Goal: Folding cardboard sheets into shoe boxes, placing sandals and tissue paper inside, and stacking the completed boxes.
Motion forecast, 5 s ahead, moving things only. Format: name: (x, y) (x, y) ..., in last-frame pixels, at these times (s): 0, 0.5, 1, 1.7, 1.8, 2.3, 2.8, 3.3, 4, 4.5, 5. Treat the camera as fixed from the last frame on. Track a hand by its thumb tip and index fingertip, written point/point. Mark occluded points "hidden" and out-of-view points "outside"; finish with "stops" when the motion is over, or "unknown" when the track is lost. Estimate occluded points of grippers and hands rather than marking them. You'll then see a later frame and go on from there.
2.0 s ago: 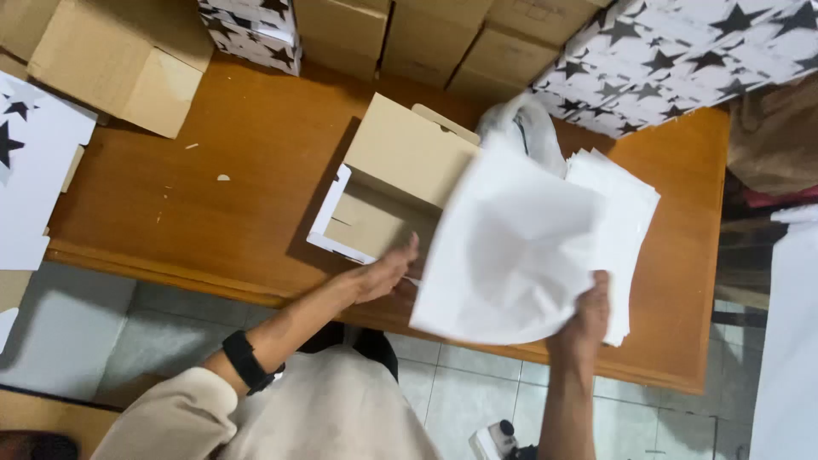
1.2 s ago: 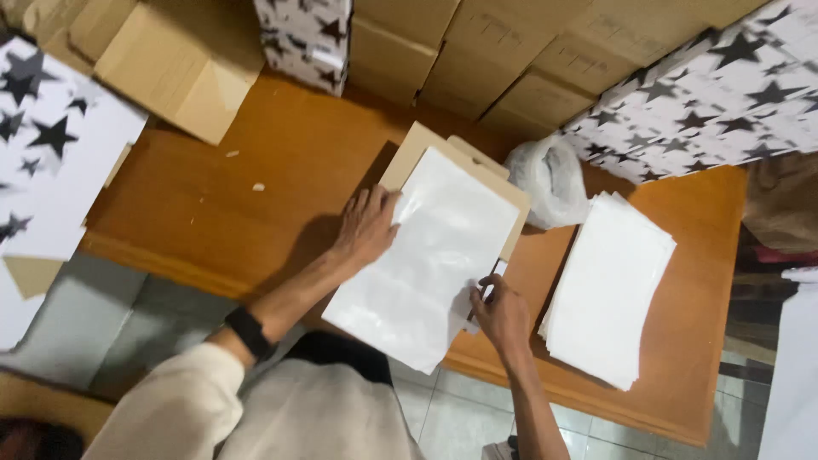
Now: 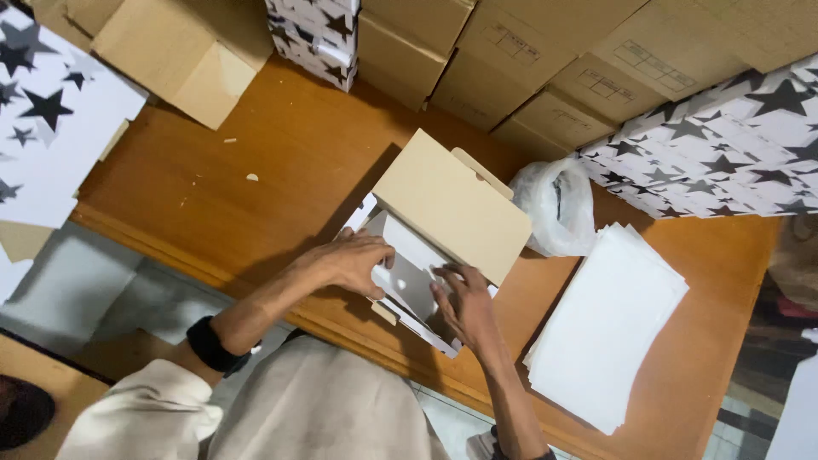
star-patterned shoe box: (432, 249) (427, 254) (431, 252) (398, 271) (396, 269) (398, 256) (396, 249) (403, 250) (403, 244) (403, 252) (406, 264)
left hand: (379, 294)/(382, 271) (378, 255)/(396, 230) (355, 215)/(352, 177) (321, 247)/(314, 225) (322, 246)/(308, 227) (390, 299)/(386, 291) (397, 273)/(400, 276) (391, 283)/(387, 278) (388, 284)/(389, 282) (384, 290)/(387, 295) (361, 282)/(357, 235)
right hand: (433, 289)/(435, 278) (442, 291)/(452, 264) (501, 267)/(552, 241) (446, 353)/(458, 309) (423, 342)/(446, 305) (395, 318)/(415, 288) (380, 313)/(397, 292) (384, 299)/(381, 285) (383, 303)/(382, 291) (378, 308)/(382, 290) (393, 319)/(392, 304)

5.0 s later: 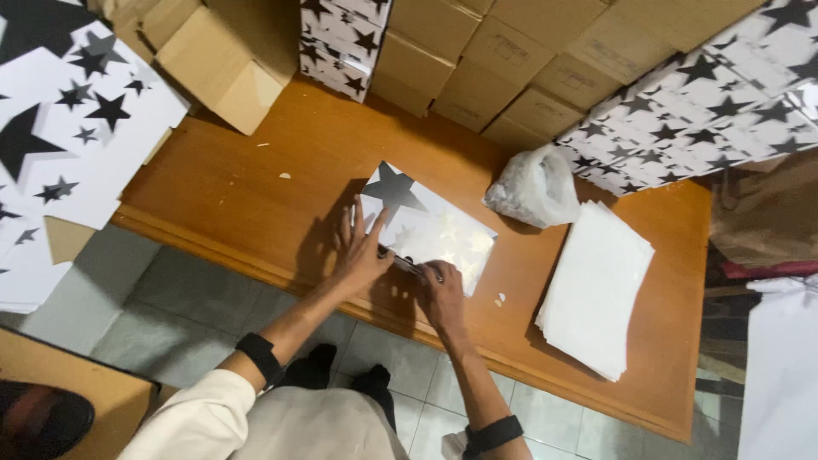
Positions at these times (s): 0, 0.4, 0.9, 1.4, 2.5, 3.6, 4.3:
left hand: (390, 249)/(386, 207) (381, 253)/(389, 228) (389, 250)/(389, 230) (386, 247)/(390, 228) (369, 258)/(388, 229) (362, 267)/(388, 226) (384, 290)/(368, 243)
right hand: (419, 280)/(419, 266) (428, 278)/(431, 260) (423, 281)/(422, 274) (426, 274)/(425, 259) (425, 282)/(425, 269) (431, 273)/(427, 257) (488, 244)/(509, 228)

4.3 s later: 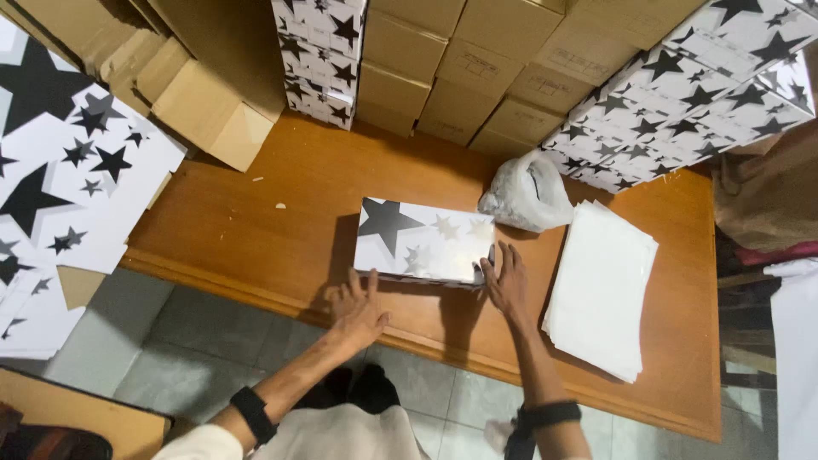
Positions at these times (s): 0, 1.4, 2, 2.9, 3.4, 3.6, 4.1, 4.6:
star-patterned shoe box: (424, 243) (637, 223) outside outside outside stops
left hand: (386, 311)/(366, 266) (560, 296)/(554, 229) (789, 195)/(787, 140) (803, 154)/(806, 104) (491, 229)/(477, 202) (383, 261)/(367, 238) (286, 216)/(268, 218) (46, 181)/outside
right hand: (485, 255)/(505, 237) (589, 325)/(608, 308) outside outside (548, 220)/(565, 187) (465, 252)/(460, 223) (372, 247)/(362, 228) (307, 239)/(305, 198)

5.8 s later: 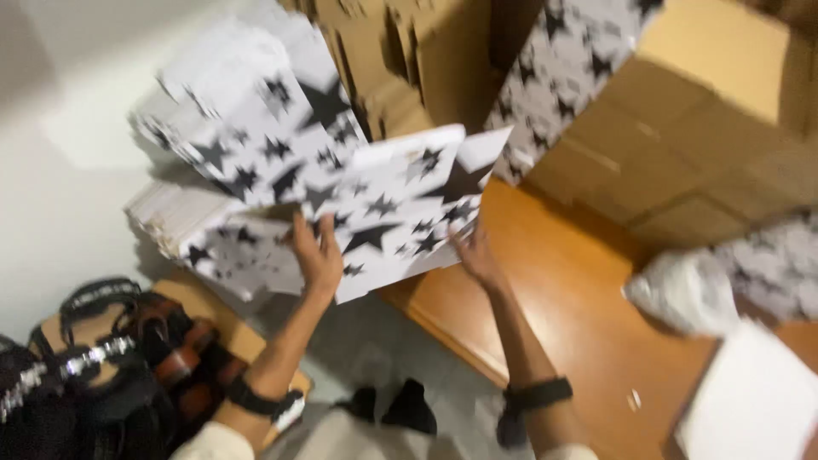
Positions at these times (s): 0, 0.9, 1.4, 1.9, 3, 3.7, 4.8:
star-patterned foldable cardboard shoe box: (396, 217) (610, 312) (602, 351) (592, 315) (633, 321) (546, 307) (534, 289)
left hand: (328, 220)/(306, 210) (506, 279)/(510, 276) (488, 287)/(494, 299) (632, 333)/(604, 255) (576, 283)/(602, 249) (520, 288)/(547, 252) (500, 258)/(495, 237)
right hand: (443, 242)/(471, 211) (669, 391)/(689, 378) (701, 388)/(725, 363) (633, 341)/(648, 299) (743, 324)/(760, 294) (599, 319)/(611, 295) (608, 300)/(601, 288)

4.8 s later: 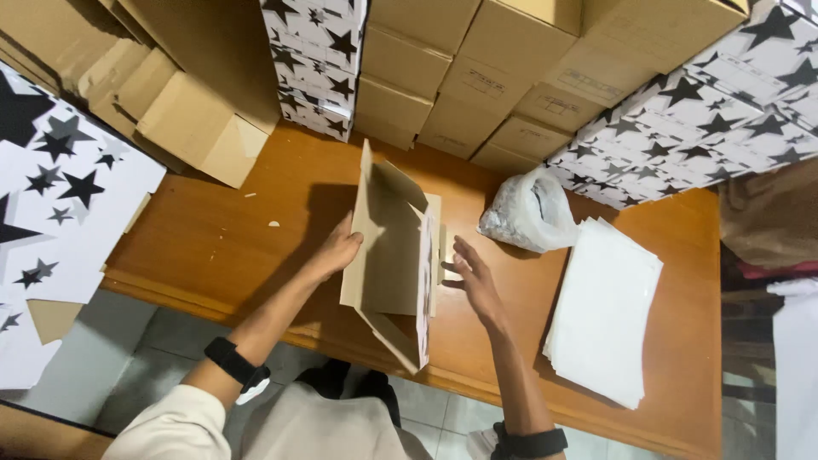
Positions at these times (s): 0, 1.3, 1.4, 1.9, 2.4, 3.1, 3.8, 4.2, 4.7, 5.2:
star-patterned foldable cardboard shoe box: (394, 262) (418, 291) (414, 298) (417, 288) (412, 288) (420, 284) (407, 290) (409, 286) (405, 289) (425, 288)
left hand: (358, 234)/(350, 210) (413, 276)/(434, 247) (414, 285)/(427, 263) (400, 286)/(422, 259) (388, 285)/(422, 261) (399, 275)/(428, 255) (410, 276)/(424, 249) (421, 252)/(420, 249) (410, 254)/(435, 234) (408, 256)/(440, 241)
right hand: (462, 253)/(459, 238) (492, 305)/(496, 296) (487, 314)/(503, 283) (502, 313)/(508, 287) (500, 310)/(500, 303) (470, 292)/(463, 296) (483, 301)/(482, 259) (499, 288)/(501, 272) (471, 298)/(480, 272) (506, 300)/(516, 283)

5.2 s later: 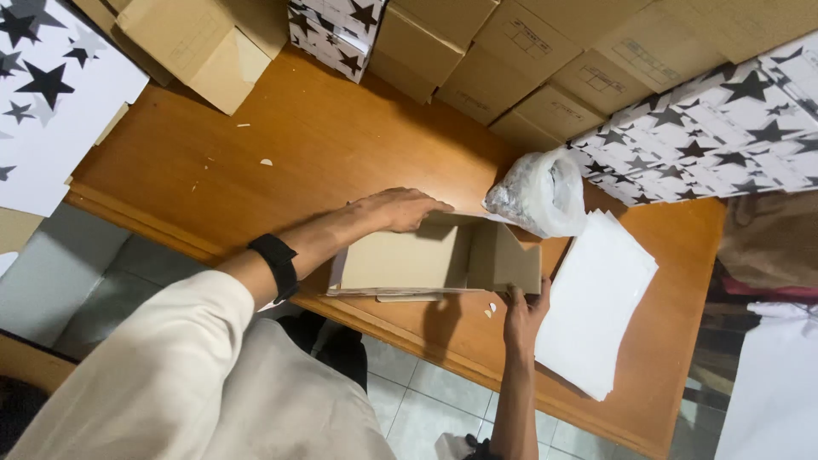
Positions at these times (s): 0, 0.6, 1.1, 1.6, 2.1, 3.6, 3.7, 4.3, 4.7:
star-patterned foldable cardboard shoe box: (428, 256) (415, 254) (415, 254) (419, 255) (417, 249) (401, 257) (398, 259) (404, 278) (400, 282)
left hand: (417, 219)/(452, 208) (405, 251)/(444, 244) (397, 251)/(443, 244) (380, 245)/(443, 230) (385, 241)/(449, 225) (361, 220)/(346, 187) (350, 220)/(343, 190) (362, 278)/(340, 198) (351, 257)/(319, 194)
right hand: (511, 281)/(524, 265) (487, 280)/(483, 251) (464, 271)/(461, 247) (463, 269)/(455, 257) (462, 268)/(461, 260) (423, 252)/(424, 224) (411, 270)/(421, 235) (423, 272)/(428, 251) (448, 281)/(452, 269)

